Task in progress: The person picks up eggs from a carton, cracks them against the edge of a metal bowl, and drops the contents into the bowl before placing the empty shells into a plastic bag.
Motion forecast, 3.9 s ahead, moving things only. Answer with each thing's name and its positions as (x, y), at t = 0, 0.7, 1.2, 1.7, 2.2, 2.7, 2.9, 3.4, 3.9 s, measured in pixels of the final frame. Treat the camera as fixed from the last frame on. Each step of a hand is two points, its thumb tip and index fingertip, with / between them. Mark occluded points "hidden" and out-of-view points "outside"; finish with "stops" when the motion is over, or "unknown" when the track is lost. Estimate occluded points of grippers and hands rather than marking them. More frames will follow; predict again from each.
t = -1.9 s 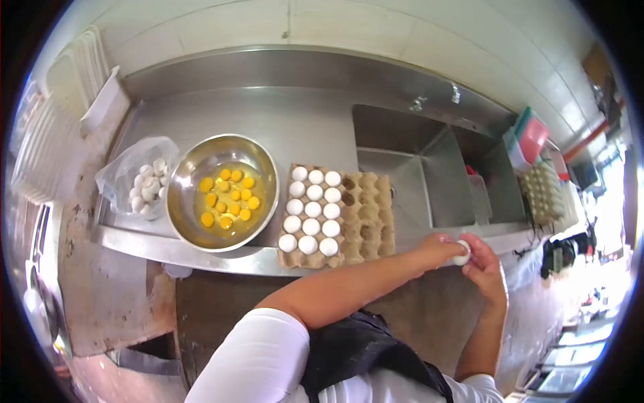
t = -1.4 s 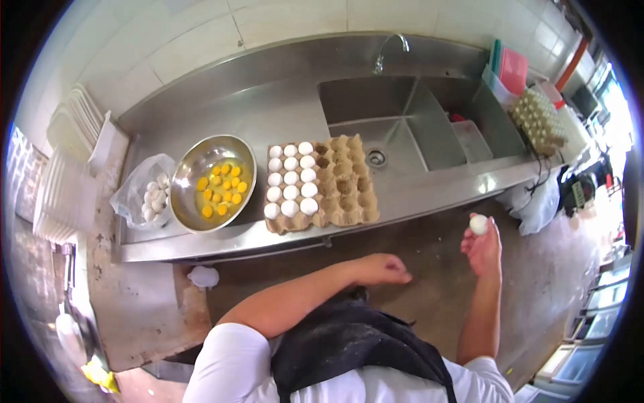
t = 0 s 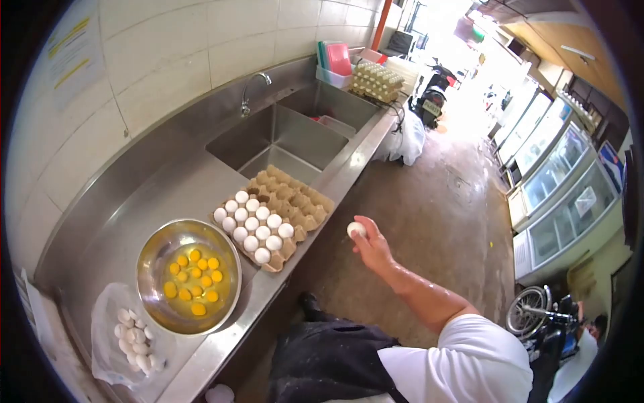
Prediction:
white egg: hidden (291, 287) (272, 285) (235, 286) (214, 282) (206, 276) (201, 274) (192, 267) (127, 322)

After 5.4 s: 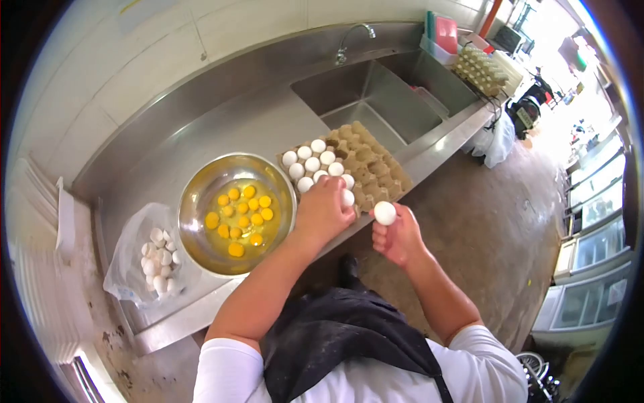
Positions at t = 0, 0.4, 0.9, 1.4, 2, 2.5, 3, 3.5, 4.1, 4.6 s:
white egg: (384, 213) (324, 258) (311, 245) (245, 191) (248, 182) (290, 180) (211, 255) hidden hidden hidden
white egg: (346, 197) (248, 264) (245, 288) (202, 248) (193, 279) (251, 304) (265, 319) (252, 333) (252, 296) (250, 303)
small eggshell fragment: hidden hidden hidden (265, 239) (265, 239) (265, 239) (265, 239) (265, 239) (265, 239) (246, 239)
left hand: (343, 203)/(340, 186) (243, 272)/(244, 249) (241, 261)/(246, 267) (198, 218)/(203, 212) (182, 251)/(189, 242) (241, 274)/(257, 278) (263, 291)/(275, 293) (248, 308)/(260, 306) (237, 270)/(254, 272) (233, 277)/(251, 277)
right hand: (393, 203)/(375, 212) (326, 267)/(325, 249) (313, 249)/(312, 232) (246, 186)/(248, 182) (255, 170)/(247, 182) (302, 164)/(285, 177) (214, 231)/(206, 248) (262, 265)/(259, 271) (299, 247)/(299, 239) (267, 235)/(267, 229)

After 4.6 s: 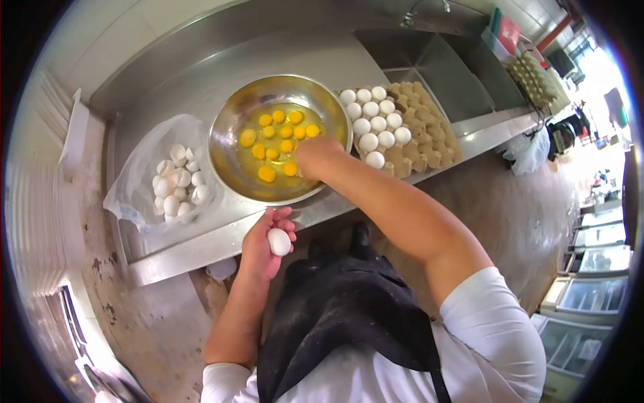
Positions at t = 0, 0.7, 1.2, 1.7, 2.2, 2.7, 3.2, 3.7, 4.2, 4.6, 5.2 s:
white egg: (279, 242) (263, 273) (286, 245) (313, 247) (348, 237) (384, 206) (360, 185) (314, 152) (300, 129) (291, 150) hidden
small eggshell fragment: (291, 167) (260, 158) hidden hidden hidden hidden hidden hidden hidden hidden hidden
left hand: (265, 208)/(286, 211) (248, 247)/(263, 244) (274, 214)/(292, 215) (297, 208)/(324, 216) (333, 198)/(347, 208) (330, 226)/(341, 231) (337, 206)/(331, 173) (311, 159)/(305, 142) (291, 137)/(291, 122) (299, 162)/(296, 136) (180, 171)/(163, 158)
right hand: (312, 169)/(311, 163) (264, 158)/(267, 150) (291, 146)/(300, 144) (364, 218)/(360, 206) (352, 250)/(350, 225) (378, 218)/(389, 198) (378, 176)/(354, 172) (322, 131)/(309, 153) (306, 120)/(310, 124) (290, 128)/(285, 137) (357, 162)/(352, 152)

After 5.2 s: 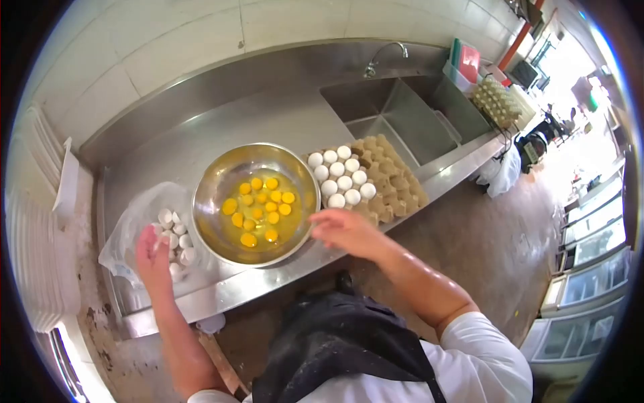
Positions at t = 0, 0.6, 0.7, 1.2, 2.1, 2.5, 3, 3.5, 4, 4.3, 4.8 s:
white egg: (367, 190) (366, 191) (370, 185) (390, 245) (322, 237) (291, 225) (274, 203) (192, 228) hidden hidden hidden
white egg: (352, 196) (352, 196) (352, 196) (332, 211) (280, 247) (270, 234) (260, 245) (251, 256) (242, 267) (344, 252) (340, 252)
left hand: (170, 237)/(154, 224) (302, 222)/(294, 200) (324, 223)/(317, 202) (356, 196)/(356, 190) (304, 246)/(299, 222) (289, 231)/(284, 213) (265, 212)/(260, 197) (170, 262)/(163, 247) (207, 248)/(233, 235) (261, 228)/(275, 217) (267, 270)/(263, 253)
right hand: (324, 226)/(320, 215) (374, 194)/(371, 184) (378, 189)/(377, 179) (401, 238)/(384, 242) (335, 230)/(319, 224) (299, 208)/(286, 217) (274, 201)/(282, 194) (187, 214)/(187, 228) (252, 286)/(230, 262) (339, 266)/(342, 243) (338, 261)/(340, 241)

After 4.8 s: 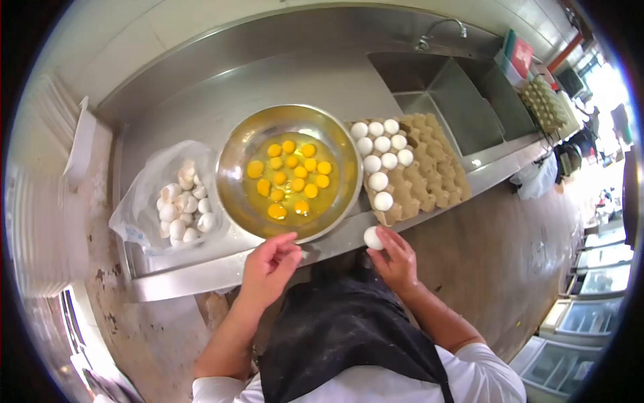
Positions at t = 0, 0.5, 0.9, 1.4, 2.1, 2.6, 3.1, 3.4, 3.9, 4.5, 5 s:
white egg: (374, 238) (315, 199) (299, 184) (300, 176) (293, 152) (256, 191) hidden hidden hidden hidden hidden
white egg: (404, 157) (404, 157) (404, 157) (404, 157) (404, 157) (404, 157) (404, 157) (403, 158) (412, 148) (377, 246) (364, 228)
left hand: (294, 252)/(291, 232) (304, 217)/(297, 188) (300, 194)/(288, 173) (303, 182)/(292, 163) (287, 171)/(282, 148) (248, 200)/(244, 176) (195, 208)/(173, 188) (220, 199)/(202, 172) (234, 208)/(221, 184) (272, 222)/(262, 192) (323, 245)/(316, 212)
right hand: (371, 248)/(377, 227) (335, 183)/(312, 190) (310, 164)/(296, 176) (305, 157)/(297, 171) (290, 144)/(294, 141) (280, 171)/(277, 164) (390, 115)/(387, 111) (409, 145)/(404, 142) (420, 147)/(418, 136) (378, 255)/(385, 235) (376, 225)/(365, 214)

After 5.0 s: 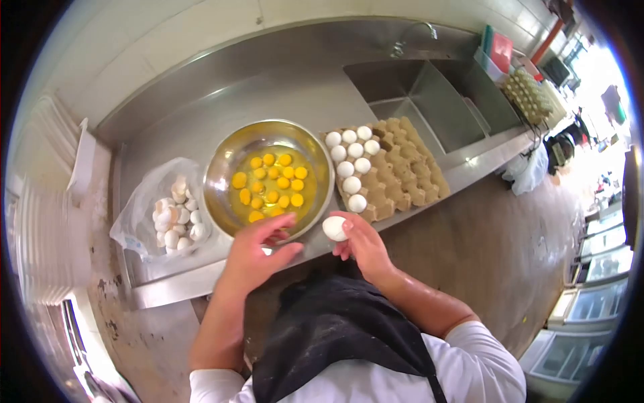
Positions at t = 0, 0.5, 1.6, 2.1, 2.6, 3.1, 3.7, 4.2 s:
white egg: (336, 228) (290, 200) (209, 215) hidden hidden hidden hidden hidden
white egg: (371, 147) (371, 147) (371, 147) (371, 147) (371, 147) (371, 147) (370, 146) (390, 160)
left hand: (292, 242)/(285, 212) (287, 207)/(280, 192) (162, 235)/(156, 235) (174, 234)/(164, 228) (199, 244)/(192, 236) (181, 252)/(178, 245) (210, 225)/(202, 208) (240, 235)/(233, 220)
right hand: (344, 223)/(335, 214) (296, 180)/(285, 192) (197, 204)/(207, 210) (278, 141)/(279, 133) (332, 138)/(334, 135) (350, 128)/(351, 122) (376, 147)/(369, 137) (398, 151)/(379, 158)

